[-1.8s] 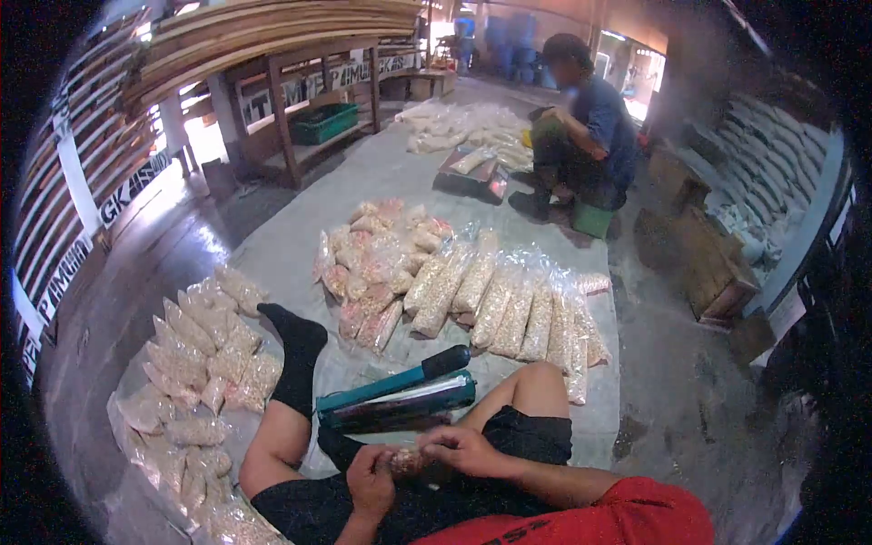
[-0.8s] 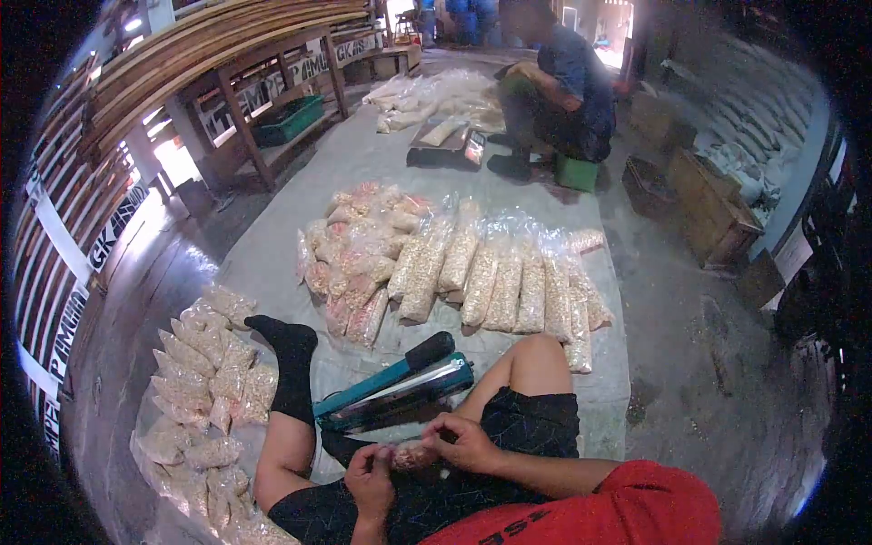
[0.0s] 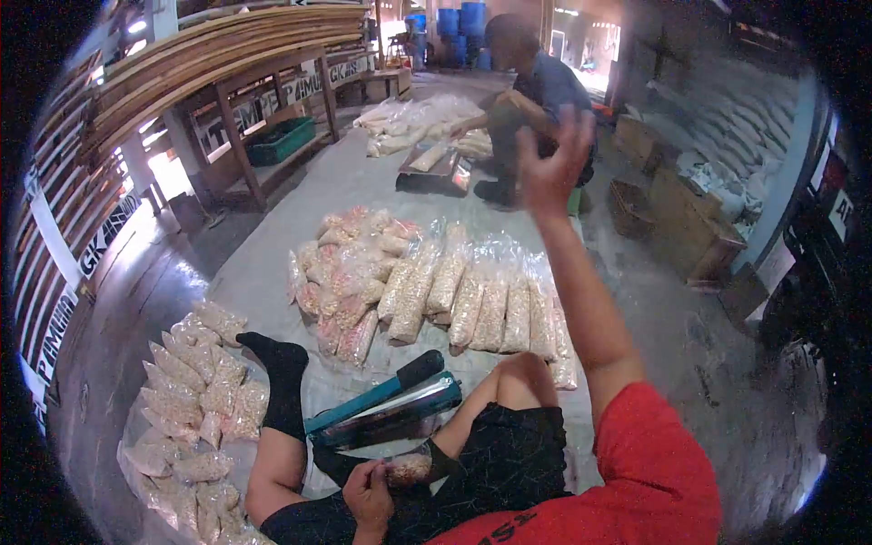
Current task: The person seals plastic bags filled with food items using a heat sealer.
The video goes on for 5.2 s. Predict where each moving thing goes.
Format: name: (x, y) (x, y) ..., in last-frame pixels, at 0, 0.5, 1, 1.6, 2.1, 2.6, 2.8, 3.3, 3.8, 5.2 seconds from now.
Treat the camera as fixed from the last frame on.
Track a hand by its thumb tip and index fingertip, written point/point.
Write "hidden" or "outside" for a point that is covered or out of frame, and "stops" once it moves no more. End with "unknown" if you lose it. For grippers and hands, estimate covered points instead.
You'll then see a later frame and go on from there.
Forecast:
left hand: (380, 465)/(381, 464) (385, 465)/(384, 462) (392, 467)/(390, 464) (373, 460)/(367, 465) (362, 460)/(367, 463) (385, 461)/(381, 459) (374, 462)/(371, 460) (377, 461)/(373, 459) (372, 459)/(372, 460) (378, 439)/(382, 441)
right hand: (525, 131)/(560, 109) (504, 395)/(513, 368) (431, 456)/(429, 452) (418, 453)/(419, 449) (420, 451)/(416, 449) (422, 451)/(422, 448) (423, 448)/(420, 445) (428, 441)/(422, 441) (428, 445)/(422, 451) (423, 429)/(419, 429)

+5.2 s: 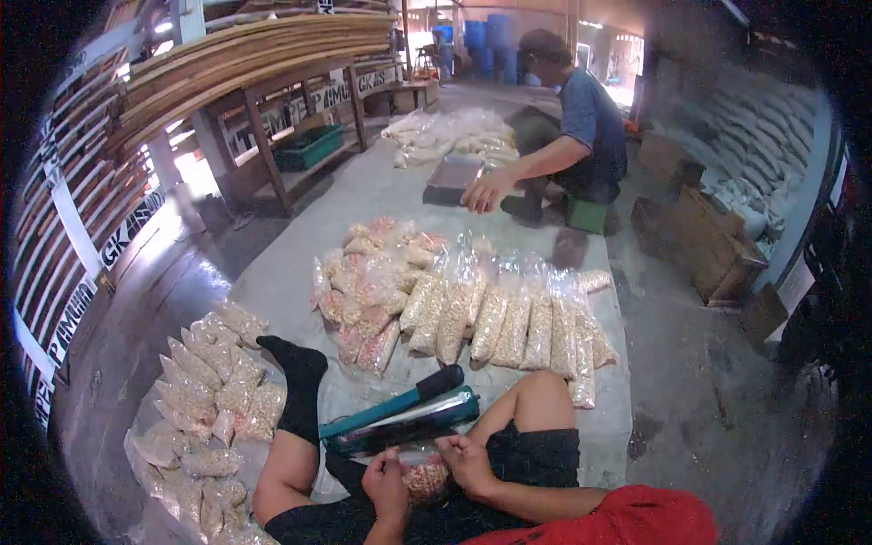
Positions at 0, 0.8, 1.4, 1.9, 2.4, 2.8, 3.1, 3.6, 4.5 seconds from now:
small red-printed bag of soybeans: (424, 478) (421, 474) (422, 475) (415, 472) (419, 470) (422, 468) (420, 467) (418, 463) (418, 458)
left hand: (393, 450)/(396, 451) (386, 452)/(389, 459) (391, 455)/(397, 454) (377, 451)/(382, 450) (387, 442)/(393, 443) (393, 440)/(397, 441) (392, 437)/(392, 438) (381, 429)/(386, 428) (381, 429)/(389, 427)
right hand: (439, 442)/(435, 442) (437, 434)/(436, 441) (434, 426)/(433, 433) (427, 424)/(426, 437) (434, 420)/(429, 429) (438, 426)/(429, 433) (435, 426)/(429, 430) (429, 422)/(428, 420) (428, 419)/(427, 418)

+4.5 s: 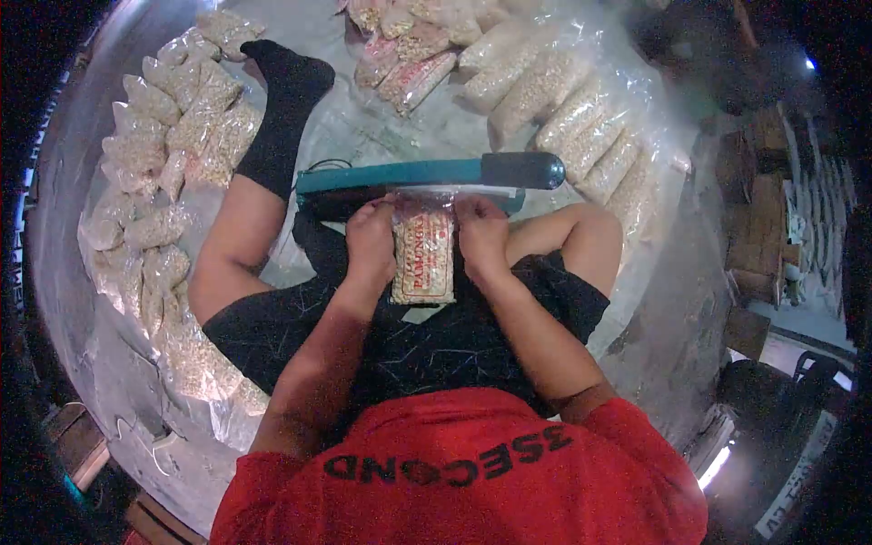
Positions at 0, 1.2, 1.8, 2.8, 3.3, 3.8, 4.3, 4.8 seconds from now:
teal heat sealer with black-handled lever: (411, 184) (411, 184) (411, 184) (399, 187) (390, 184) (387, 176) (389, 182) (393, 186)
left hand: (388, 199)/(400, 199) (396, 200)/(405, 200) (392, 201)/(406, 198) (396, 205)/(405, 204) (393, 205)/(402, 206) (399, 210)/(404, 207) stops
right hand: (455, 203)/(454, 199) (460, 197)/(459, 200) (457, 199)/(461, 200) (476, 160)/(494, 154) (476, 160)/(488, 147) (467, 160)/(483, 141) (469, 163)/(492, 146) (472, 167)/(496, 154)

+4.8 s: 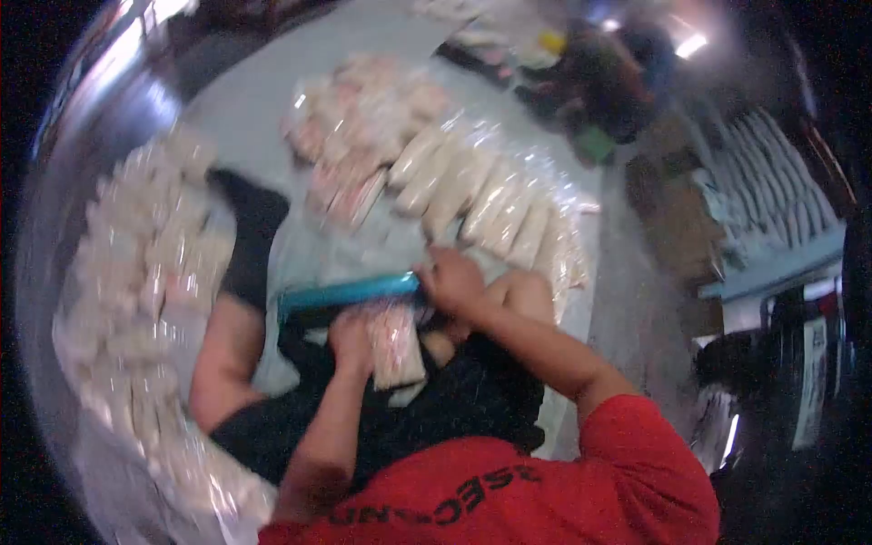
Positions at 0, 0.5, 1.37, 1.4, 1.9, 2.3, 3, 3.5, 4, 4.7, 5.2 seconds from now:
small red-printed bag of soybeans: (395, 346) (399, 341) (364, 385) (373, 392) (394, 380) (321, 388) (159, 233) stops
small red-printed bag of soybeans: (307, 142) (307, 142) (307, 142) (307, 142) (307, 142) (307, 142) (307, 142) (306, 137) (337, 97) (443, 371) (400, 363)
left hand: (367, 312)/(372, 308) (367, 308)/(374, 308) (303, 403)/(328, 378) (306, 396)/(339, 380) (485, 477)/(428, 390) (307, 390)/(292, 377) (224, 282)/(213, 279) (230, 270)/(221, 270) (229, 274)/(218, 275) (481, 442)/(501, 407) (397, 413)/(408, 398)
right hand: (418, 268)/(433, 253) (475, 300)/(493, 283) (378, 427)/(373, 414) (376, 429)/(373, 418) (421, 327)/(361, 361) (391, 374)/(358, 405) (498, 147)/(479, 149) (322, 132)/(332, 125) (364, 76)/(369, 71) (471, 377)/(467, 366) (456, 372)/(442, 363)

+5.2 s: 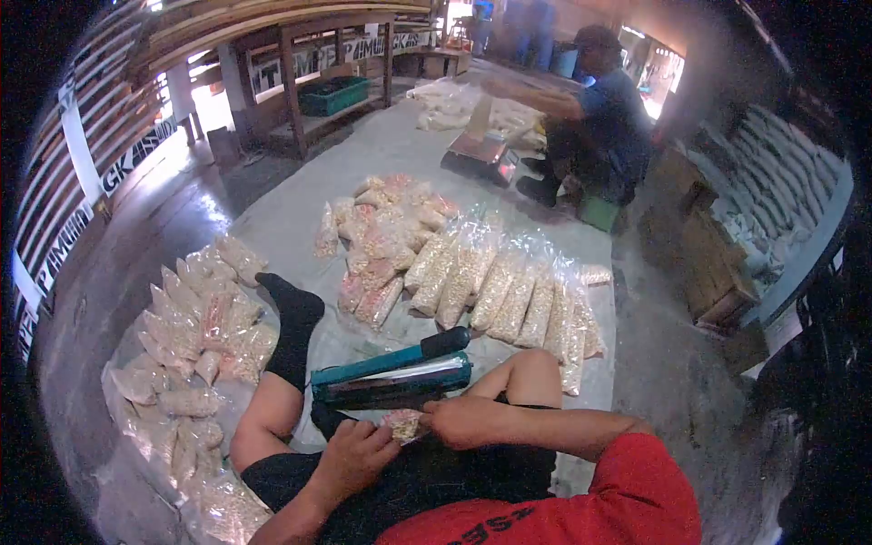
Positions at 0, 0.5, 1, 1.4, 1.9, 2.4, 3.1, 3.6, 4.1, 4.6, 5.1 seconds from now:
small red-printed bag of soybeans: (402, 425) (386, 434) (386, 435) (388, 435) (393, 432) (395, 427) (403, 428) (404, 431) (406, 427) (403, 417) (404, 415)
left hand: (386, 456)/(395, 444) (400, 454)/(383, 426) (375, 421)/(375, 421) (374, 417)/(373, 412) (378, 415)/(376, 411) (374, 402)/(377, 402) (382, 404)/(385, 404) (379, 404)/(384, 406) (377, 395)/(381, 397) (380, 385)/(387, 386) (380, 383)/(385, 381)
right hand: (446, 430)/(435, 424) (427, 437)/(415, 435) (428, 415)/(430, 405) (421, 411)/(419, 409) (430, 397)/(425, 395) (424, 389)/(420, 392) (433, 389)/(425, 395) (427, 391)/(421, 395) (426, 381)/(422, 390) (423, 381)/(419, 377) (423, 377)/(421, 381)

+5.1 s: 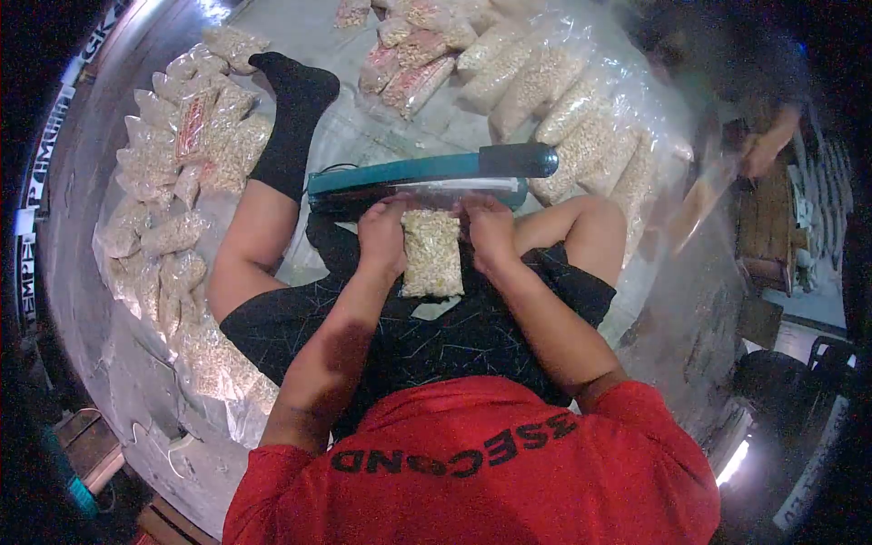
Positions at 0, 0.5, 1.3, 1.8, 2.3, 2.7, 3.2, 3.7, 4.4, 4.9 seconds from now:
small red-printed bag of soybeans: (432, 251) (430, 249) (431, 250) (431, 248) (431, 246) (429, 247) (423, 233) (428, 246) stops
teal heat sealer with black-handled lever: (416, 181) (416, 181) (416, 181) (402, 180) (405, 185) (397, 185) (398, 186) (400, 187) (402, 186) (409, 185)
right hand: (463, 195)/(459, 199) (462, 192)/(460, 201) (465, 195)/(470, 201) (497, 170)/(520, 153) (471, 185)/(491, 147) (454, 204)/(483, 142) unknown

